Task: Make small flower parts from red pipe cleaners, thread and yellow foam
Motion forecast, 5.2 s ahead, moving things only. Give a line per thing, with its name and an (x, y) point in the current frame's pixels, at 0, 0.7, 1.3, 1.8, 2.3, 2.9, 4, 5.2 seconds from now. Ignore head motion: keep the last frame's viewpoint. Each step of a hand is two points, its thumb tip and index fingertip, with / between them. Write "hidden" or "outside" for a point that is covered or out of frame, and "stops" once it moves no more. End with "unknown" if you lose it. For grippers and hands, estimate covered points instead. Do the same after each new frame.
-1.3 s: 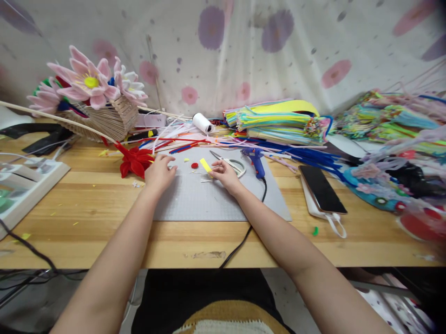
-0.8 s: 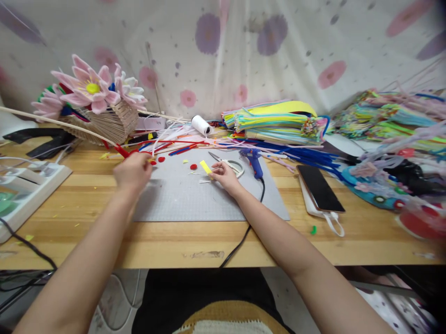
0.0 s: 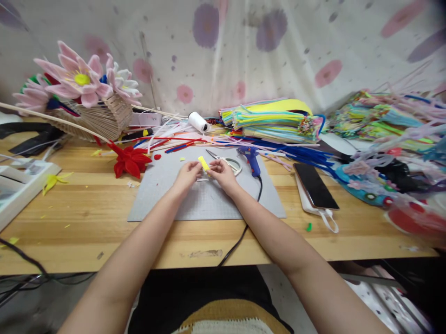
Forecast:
small yellow foam strip: (203, 163) (186, 164) (193, 162) (191, 162) (190, 163) (192, 163) (194, 164) (198, 162)
left hand: (201, 162)/(200, 163) (184, 161)/(186, 161) (191, 161)/(193, 160) (189, 160)/(192, 158) (188, 160)/(191, 158) (189, 160)/(192, 158) (194, 163)/(197, 162) (196, 162)/(203, 166)
right hand: (206, 171)/(211, 165) (212, 167)/(215, 165) (200, 172)/(200, 164) (201, 171)/(201, 169) (198, 177)/(199, 167) (198, 173)/(200, 168) (197, 174)/(205, 167) (199, 171)/(205, 166)

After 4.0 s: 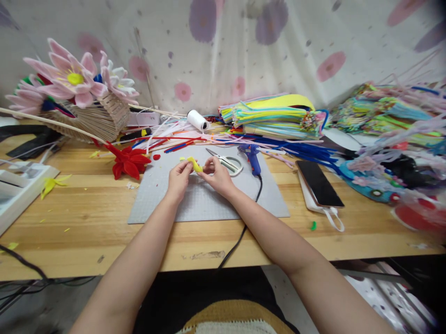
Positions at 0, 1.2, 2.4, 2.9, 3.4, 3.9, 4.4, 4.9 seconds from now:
small yellow foam strip: (194, 164) (198, 162) (201, 167) (189, 165) (182, 164) stops
white-handled scissors: (225, 162) (225, 162) (225, 162) (222, 161) (224, 157) (210, 174) stops
left hand: (194, 163)/(197, 162) (196, 161)/(203, 166) (204, 168)/(205, 173) (188, 163)/(196, 167) (182, 162)/(192, 165) (178, 161)/(185, 163) stops
right hand: (198, 174)/(205, 167) (199, 171)/(205, 166) (208, 161)/(210, 157) (230, 167)/(229, 163) (223, 156)/(218, 165) (211, 166)/(204, 187) stops

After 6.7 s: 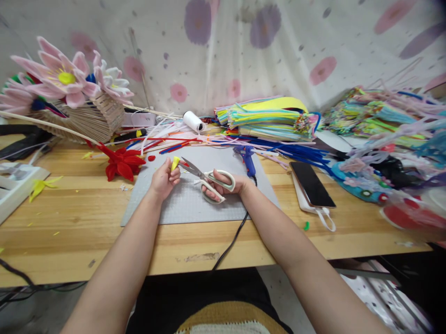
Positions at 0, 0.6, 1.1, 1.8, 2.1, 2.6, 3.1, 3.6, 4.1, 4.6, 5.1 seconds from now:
small yellow foam strip: (175, 163) (175, 164) (176, 163) (178, 164) (181, 164) (193, 175) (198, 174) (202, 179) (205, 174) (193, 175) (197, 169)
white-handled scissors: (207, 178) (207, 179) (207, 178) (207, 178) (212, 157) (208, 158) (213, 156) (206, 162) (206, 164) (207, 156) (208, 154)
left hand: (171, 157)/(184, 163) (171, 156)/(184, 162) (172, 157)/(184, 163) (177, 158)/(184, 166) (183, 167)/(189, 166) (201, 179)/(198, 163) (193, 185)/(197, 160) (202, 179)/(208, 175) (203, 176)/(204, 176) (196, 171)/(194, 175) (197, 170)/(198, 178)
right hand: (212, 169)/(204, 191) (211, 169)/(204, 191) (210, 168)/(204, 191) (210, 168)/(204, 190) (210, 159)/(206, 167) (195, 173)/(202, 164) (203, 169)/(205, 162) (202, 175)/(199, 171) (201, 178)/(200, 173) (196, 168)/(205, 160) (197, 166)/(207, 160)

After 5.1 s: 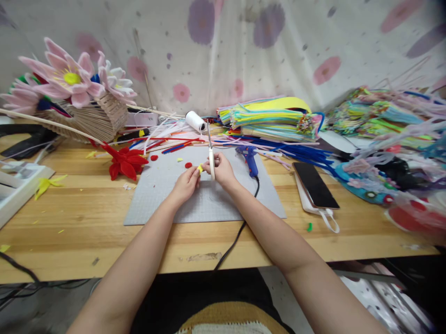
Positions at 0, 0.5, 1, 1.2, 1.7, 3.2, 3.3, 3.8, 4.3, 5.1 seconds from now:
small yellow foam strip: (200, 169) (201, 171) (201, 169) (202, 168) (187, 164) stops
white-handled scissors: (211, 154) (210, 155) (212, 155) (214, 155) (218, 161) (211, 173) stops
left hand: (199, 170)/(201, 178) (200, 172)/(203, 176) (203, 168)/(204, 172) (204, 169)/(203, 174) (183, 165)/(187, 161) (177, 163)/(182, 159) (177, 163)/(182, 159) (177, 163)/(182, 158) (177, 163)/(181, 159) (182, 161)/(185, 158)
right hand: (200, 166)/(209, 160) (199, 166)/(209, 160) (201, 163)/(210, 160) (201, 162)/(210, 160) (223, 153)/(213, 172) (215, 165)/(210, 187) stops

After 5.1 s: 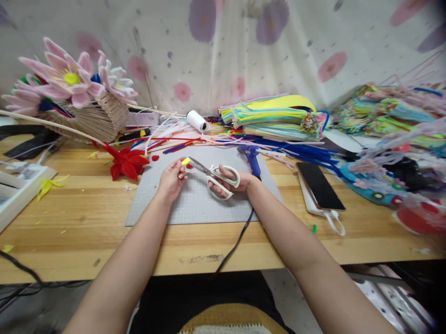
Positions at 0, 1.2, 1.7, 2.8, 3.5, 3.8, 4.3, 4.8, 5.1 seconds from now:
small yellow foam strip: (185, 161) (188, 161) (186, 160) (198, 169) (201, 166) (200, 171) (202, 169) (205, 172) (205, 174)
white-handled scissors: (213, 174) (218, 162) (224, 162) (228, 163) stops
left hand: (183, 161)/(186, 158) (187, 162)/(185, 162) (185, 162)/(184, 163) (200, 169)/(198, 168) (200, 166)/(192, 167) (203, 168)/(200, 171) (204, 169)/(202, 173) stops
right hand: (217, 164)/(210, 186) (220, 157)/(214, 169) (223, 167)/(231, 163) (201, 168)/(200, 169) (200, 168)/(207, 159) (203, 164)/(212, 157) (206, 163)/(215, 157) (203, 172)/(204, 165) (204, 175)/(200, 166)

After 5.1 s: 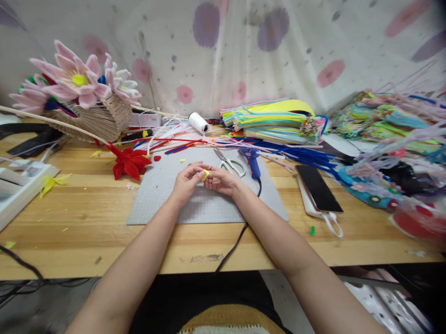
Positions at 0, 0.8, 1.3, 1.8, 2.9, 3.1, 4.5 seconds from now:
small yellow foam strip: (206, 174) (197, 173) (199, 174) (199, 174) (200, 173) stops
left hand: (206, 173)/(205, 174) (198, 169)/(196, 169) (200, 169)/(199, 171) (201, 169)/(198, 171) (202, 169)/(200, 171) (203, 169)/(201, 172) (199, 166)/(198, 168)

